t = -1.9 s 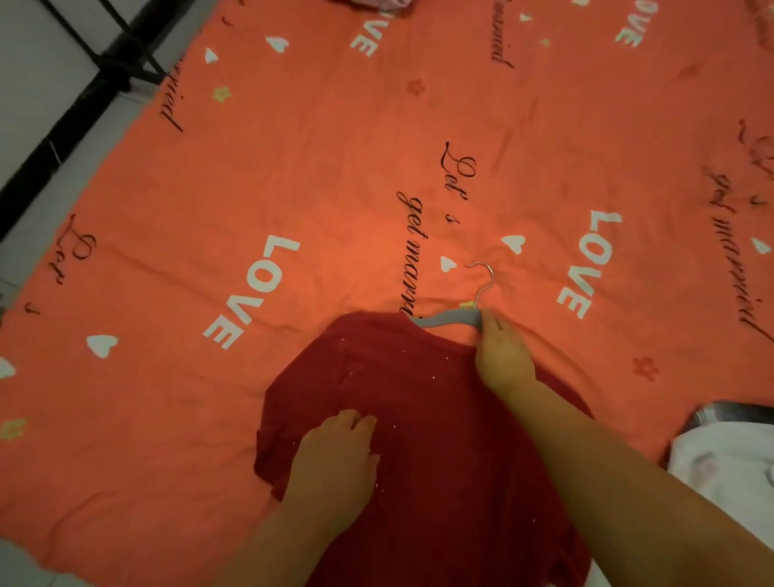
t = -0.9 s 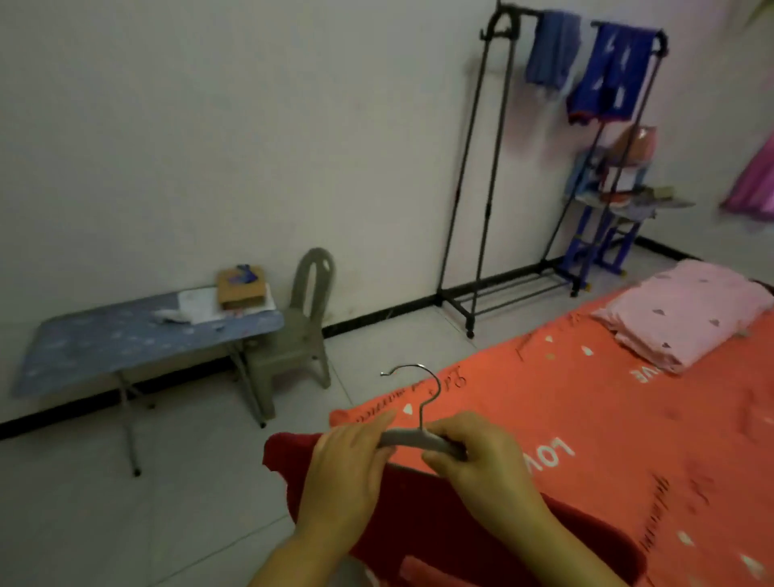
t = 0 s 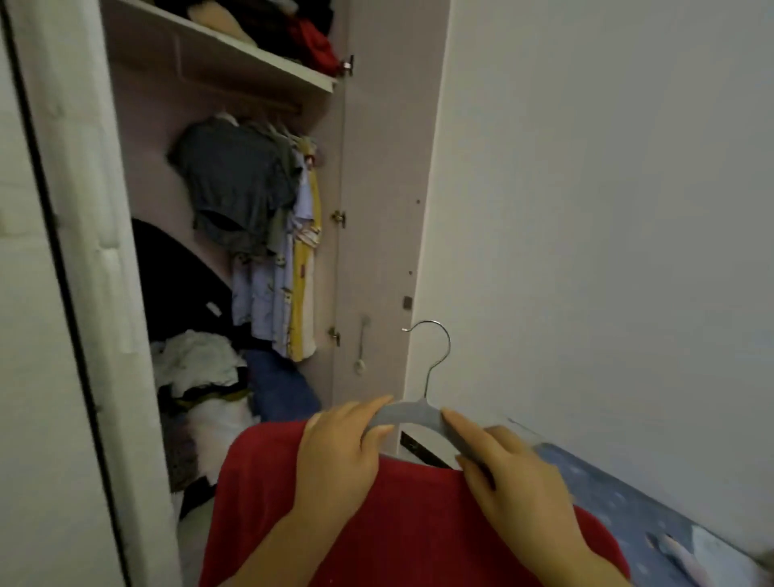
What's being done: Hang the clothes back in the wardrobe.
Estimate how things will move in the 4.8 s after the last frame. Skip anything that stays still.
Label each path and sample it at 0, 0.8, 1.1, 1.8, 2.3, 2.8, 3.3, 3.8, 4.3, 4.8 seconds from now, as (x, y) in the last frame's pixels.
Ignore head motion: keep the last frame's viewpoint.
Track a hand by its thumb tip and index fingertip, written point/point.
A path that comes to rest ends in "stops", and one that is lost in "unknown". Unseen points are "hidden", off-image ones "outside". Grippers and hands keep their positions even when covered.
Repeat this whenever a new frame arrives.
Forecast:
red top on grey hanger: (411, 539) (310, 349) (287, 310) (237, 228) (221, 181) (217, 178) (224, 183) stops
left hand: (385, 422)/(387, 398) (291, 303)/(288, 292) (271, 276)/(269, 265) (225, 202)/(226, 193) (189, 149)/(185, 139) (181, 149)/(178, 140) (178, 173)/(174, 165) (209, 243)/(201, 235) (266, 316)/(259, 307) (325, 379)/(328, 365)
right hand: (452, 480)/(439, 416) (329, 323)/(319, 294) (306, 294)/(298, 270) (255, 227)/(248, 207) (228, 135)/(225, 127) (223, 123)/(219, 119) (225, 171)/(221, 161) (252, 256)/(245, 248) (294, 314)/(290, 305) (358, 396)/(362, 381)

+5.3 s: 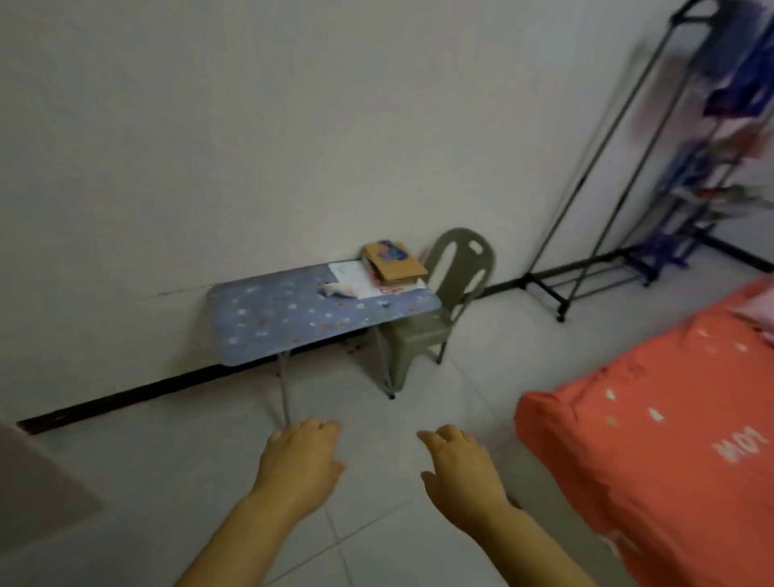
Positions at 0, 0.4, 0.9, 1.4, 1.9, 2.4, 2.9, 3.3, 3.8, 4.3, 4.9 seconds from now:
white shirt with black lettering on hanger: hidden outside outside outside outside outside outside outside outside (361, 477) outside
left hand: (351, 445)/(344, 406) outside outside outside outside outside outside outside outside (432, 502)/(402, 421) unknown
right hand: (420, 458)/(415, 417) outside outside outside outside outside outside outside outside (474, 410)/(480, 355) unknown

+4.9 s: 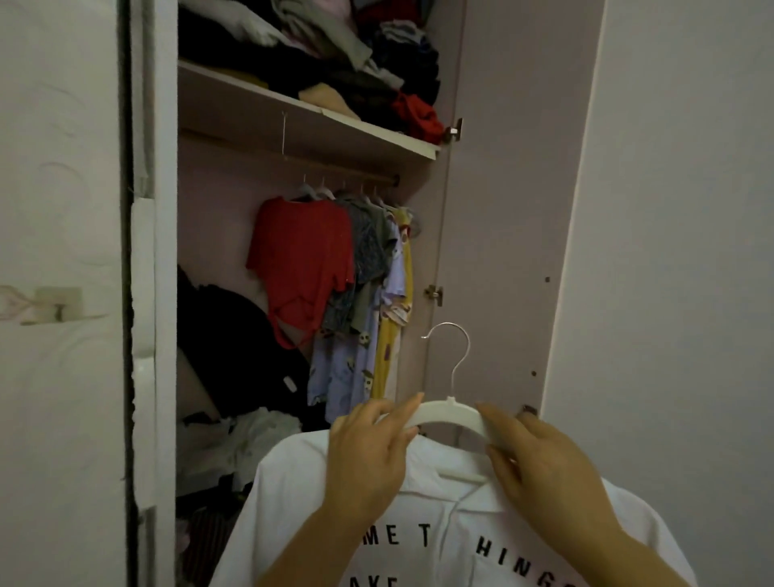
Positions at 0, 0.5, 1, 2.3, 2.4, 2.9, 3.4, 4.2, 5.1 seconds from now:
white shirt with black lettering on hanger: (441, 545) (361, 407) (319, 347) (288, 266) (299, 271) (299, 271) (299, 271) hidden hidden
left hand: (414, 423)/(421, 387) (352, 307)/(355, 289) (318, 263)/(321, 247) (264, 232)/(258, 215) (265, 237)/(259, 220) (274, 335)/(260, 319) (261, 550)/(219, 543) unknown
right hand: (494, 459)/(475, 415) (397, 322)/(395, 302) (357, 278)/(354, 258) (297, 205)/(294, 195) (295, 218)/(291, 207) (295, 332)/(287, 319) (282, 508)/(256, 497) unknown

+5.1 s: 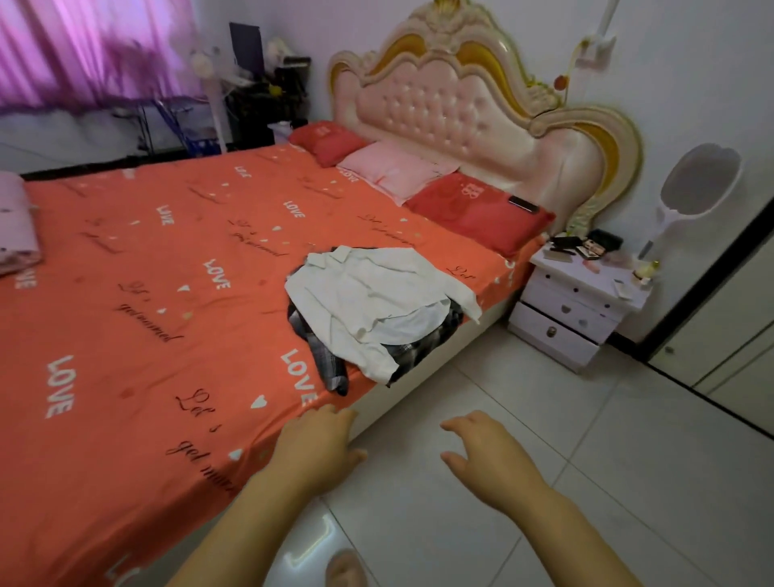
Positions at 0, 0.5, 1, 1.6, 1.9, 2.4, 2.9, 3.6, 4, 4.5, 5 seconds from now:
plain white shirt on hanger: (369, 300) (369, 300) (369, 300) (357, 308) (356, 317) (353, 281) (322, 244) outside hidden hidden hidden
left hand: (367, 443)/(359, 403) (354, 288)/(346, 276) (340, 237)/(331, 232) (326, 247)/(318, 242) (324, 258)/(315, 254) (319, 229)/(310, 222) (293, 180)/(279, 174) unknown
right hand: (440, 445)/(438, 412) (399, 286)/(398, 278) (365, 240)/(362, 239) (336, 244)/(328, 247) (328, 252)/(322, 253) (329, 227)/(326, 229) (297, 172)/(302, 171) outside unknown

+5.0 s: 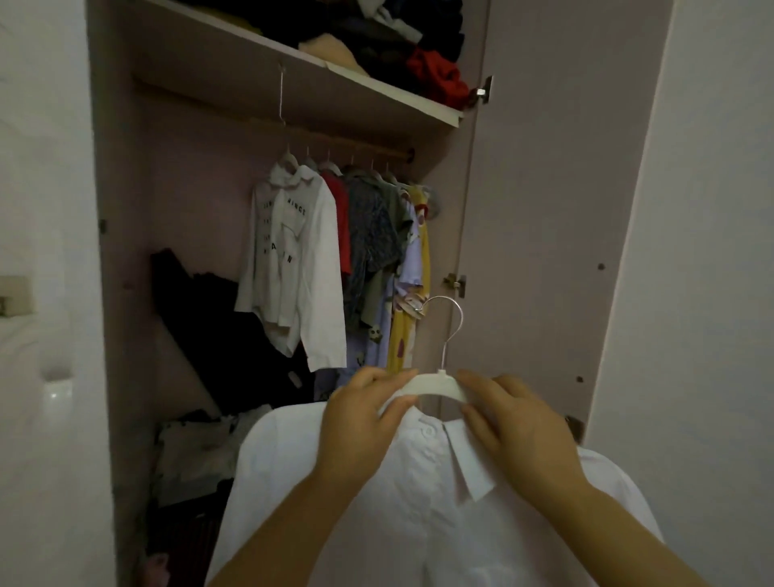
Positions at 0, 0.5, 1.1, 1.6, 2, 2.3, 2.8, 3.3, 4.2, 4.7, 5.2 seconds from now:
plain white shirt on hanger: (423, 526) (352, 366) (287, 262) (278, 218) (275, 231) (283, 268) (283, 268) (283, 268) hidden hidden hidden
left hand: (409, 394)/(413, 368) (338, 288)/(341, 267) (264, 207)/(262, 194) (251, 199)/(248, 184) (248, 220)/(246, 204) (252, 241)/(246, 226) (240, 343)/(235, 338) outside/(226, 575) unknown
right hand: (464, 412)/(451, 378) (367, 290)/(358, 269) (293, 202)/(288, 199) (289, 148)/(284, 142) (279, 171)/(274, 155) (272, 216)/(262, 201) (271, 347)/(260, 333) (296, 527)/(269, 516) unknown

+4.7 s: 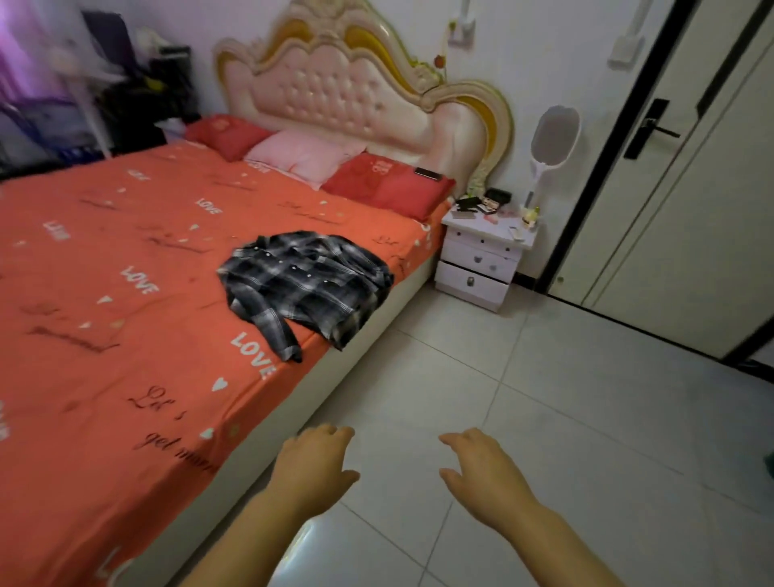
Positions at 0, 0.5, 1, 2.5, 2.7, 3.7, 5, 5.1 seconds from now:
black plaid shirt on hanger: (308, 284) (308, 284) (308, 284) (291, 287) (292, 271) (168, 320) hidden hidden
left hand: (362, 464)/(354, 419) (322, 328)/(314, 312) (279, 242)/(270, 230) (255, 239)/(243, 235) (250, 225)/(238, 219) (111, 237)/(63, 235) unknown
right hand: (439, 459)/(437, 425) (367, 319)/(364, 305) (314, 239)/(313, 232) (251, 232)/(249, 232) (252, 219)/(249, 221) (105, 228)/(58, 209) unknown

